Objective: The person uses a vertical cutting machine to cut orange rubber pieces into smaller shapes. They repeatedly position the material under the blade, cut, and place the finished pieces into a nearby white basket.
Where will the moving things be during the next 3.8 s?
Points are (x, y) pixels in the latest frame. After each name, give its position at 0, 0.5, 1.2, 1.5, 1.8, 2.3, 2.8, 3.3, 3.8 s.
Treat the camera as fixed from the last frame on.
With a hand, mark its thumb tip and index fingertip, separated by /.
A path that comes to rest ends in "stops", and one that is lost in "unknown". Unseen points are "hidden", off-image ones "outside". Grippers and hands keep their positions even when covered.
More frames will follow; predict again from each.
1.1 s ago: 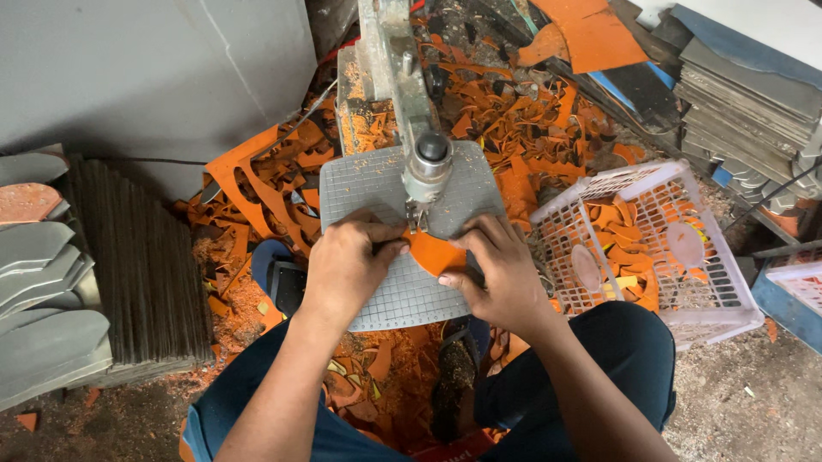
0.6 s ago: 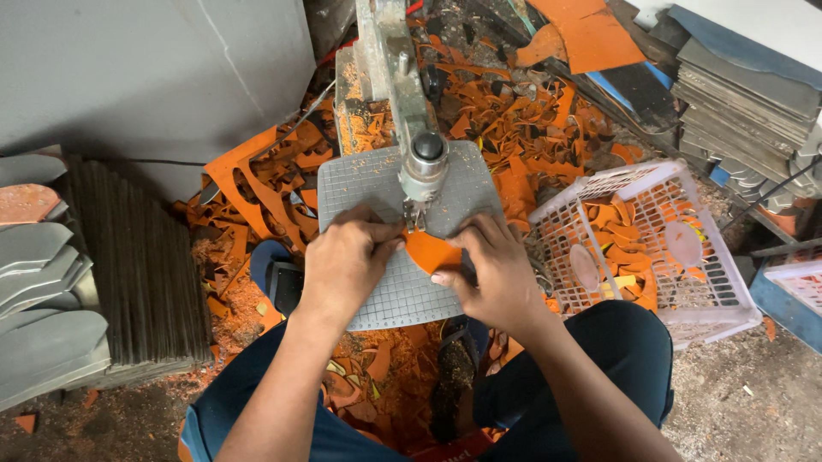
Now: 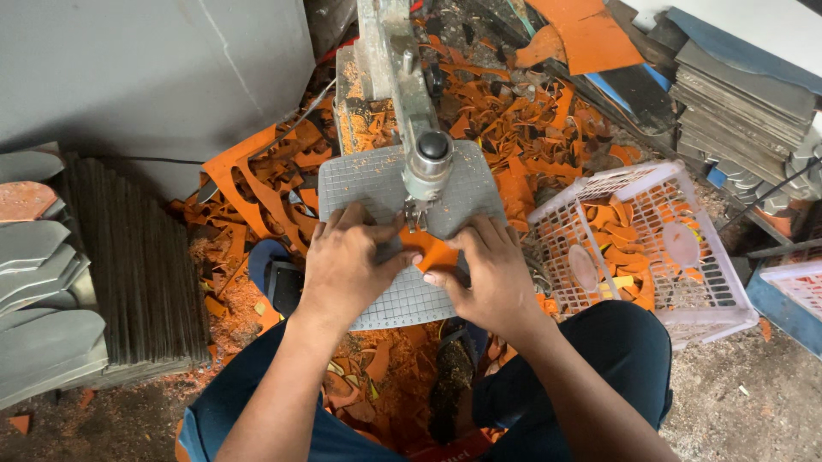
small orange rubber piece: (428, 249) (423, 246) (418, 242) (417, 242) (416, 242) (412, 240) (409, 238) (405, 234) (406, 229)
left hand: (413, 263)/(402, 222) (411, 260)/(399, 214) (410, 254)/(394, 220) (408, 256)/(398, 221) (407, 253)/(399, 215) (405, 250)/(399, 217) (401, 245)/(395, 219) (395, 240)/(396, 214) (404, 240)/(396, 208)
right hand: (426, 277)/(454, 245) (416, 274)/(449, 249) (410, 270)/(442, 249) (404, 271)/(439, 246) (433, 267)/(450, 231) (430, 268)/(436, 207) (427, 266)/(432, 211) (423, 267)/(434, 213) (416, 259)/(436, 203)

